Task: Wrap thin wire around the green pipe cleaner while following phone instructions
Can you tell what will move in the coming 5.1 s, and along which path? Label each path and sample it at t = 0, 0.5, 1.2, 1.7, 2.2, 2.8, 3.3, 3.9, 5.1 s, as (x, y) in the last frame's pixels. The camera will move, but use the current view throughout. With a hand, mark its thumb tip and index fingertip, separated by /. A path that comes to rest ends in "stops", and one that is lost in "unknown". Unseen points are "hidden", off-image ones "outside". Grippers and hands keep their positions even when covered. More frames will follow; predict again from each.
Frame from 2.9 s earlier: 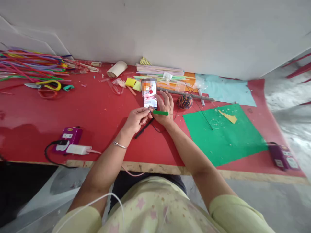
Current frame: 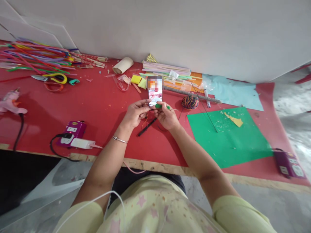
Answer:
left hand: (151, 109)/(151, 102) (154, 112)/(154, 104) (156, 114)/(156, 106) (153, 113)/(155, 107) (154, 112)/(155, 108) (154, 113)/(155, 110) (154, 114)/(155, 111) stops
right hand: (163, 103)/(158, 103) (166, 101)/(159, 104) (167, 99)/(160, 105) (169, 98)/(161, 105) (168, 99)/(161, 105) (167, 99)/(161, 106) stops

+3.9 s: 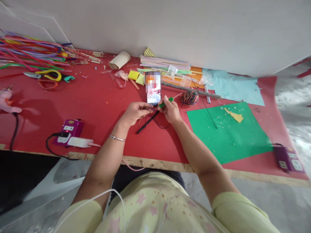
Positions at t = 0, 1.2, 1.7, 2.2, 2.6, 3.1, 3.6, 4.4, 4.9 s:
left hand: (152, 112)/(154, 108) (152, 112)/(152, 109) (152, 111)/(151, 108) (150, 110)/(150, 108) (150, 110)/(150, 108) (152, 111)/(152, 109) (152, 111)/(151, 108) (150, 110)/(148, 107) (148, 109)/(146, 107)
right hand: (166, 95)/(160, 103) (165, 97)/(159, 104) (165, 97)/(159, 104) (165, 97)/(159, 104) (165, 97)/(159, 104) (167, 95)/(160, 103) (167, 95)/(160, 103) (164, 99)/(158, 105) (161, 101)/(156, 105)

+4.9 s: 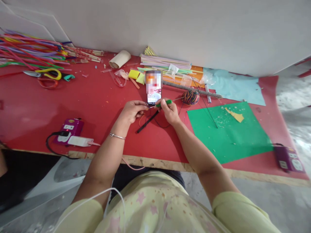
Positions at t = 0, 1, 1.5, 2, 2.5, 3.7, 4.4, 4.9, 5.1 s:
green stick with thin metal ends (pipe cleaner or hook): (164, 104) (162, 106) (161, 106) (162, 104) (158, 94) (164, 109) (162, 109) (161, 109) (159, 107)
thin dark wire-like strand: (149, 107) (146, 104) (148, 103) (150, 101) (144, 96) (152, 105) (150, 103) (150, 101) (149, 101)
left hand: (149, 108)/(147, 106) (145, 105)/(143, 102) (148, 104)/(146, 99) (149, 101)/(148, 97) (144, 97)/(141, 94) (153, 104)/(151, 99) (152, 100)/(150, 95) (151, 100)/(149, 94) (149, 99)/(147, 94)
right hand: (162, 100)/(156, 104) (156, 107)/(152, 106) (155, 104)/(154, 102) (157, 102)/(154, 100) (150, 90)/(147, 95) (157, 106)/(155, 106) (155, 108)/(154, 102) (155, 108)/(153, 102) (153, 106)/(151, 99)

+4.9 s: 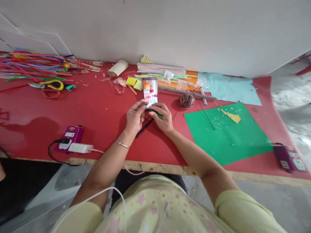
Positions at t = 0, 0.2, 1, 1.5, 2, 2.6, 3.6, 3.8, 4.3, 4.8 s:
green stick with thin metal ends (pipe cleaner or hook): (156, 114) (155, 112) (152, 110) (154, 113) (156, 109) (155, 108) (155, 109) stops
left hand: (147, 106)/(145, 100) (145, 105)/(143, 100) (142, 104)/(139, 98) (145, 106)/(143, 100) (145, 105)/(142, 98) (145, 104)/(140, 96) (146, 105)/(144, 98) stops
right hand: (150, 113)/(149, 108) (149, 111)/(147, 104) (149, 109)/(144, 100) (150, 113)/(148, 103) (155, 107)/(149, 105) (159, 102)/(152, 104) (157, 105)/(151, 105) (156, 106)/(151, 105) (153, 109)/(150, 108) (154, 107)/(151, 104)

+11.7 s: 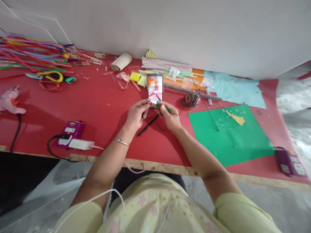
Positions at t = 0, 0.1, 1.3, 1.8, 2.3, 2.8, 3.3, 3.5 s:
green stick with thin metal ends (pipe cleaner or hook): (163, 108) (163, 108) (163, 108) (156, 101) (155, 99) (163, 107) stops
thin dark wire-like strand: (151, 106) (150, 105) (150, 105) (145, 101) (145, 100) (152, 106) stops
left hand: (151, 106)/(151, 102) (151, 105)/(151, 101) (151, 106)/(150, 101) (145, 102)/(144, 96) (145, 101)/(144, 96) (152, 107)/(152, 102) stops
right hand: (161, 106)/(156, 103) (161, 106)/(156, 103) (160, 105)/(155, 103) (154, 99)/(150, 98) (153, 97)/(152, 98) (161, 104)/(158, 104) stops

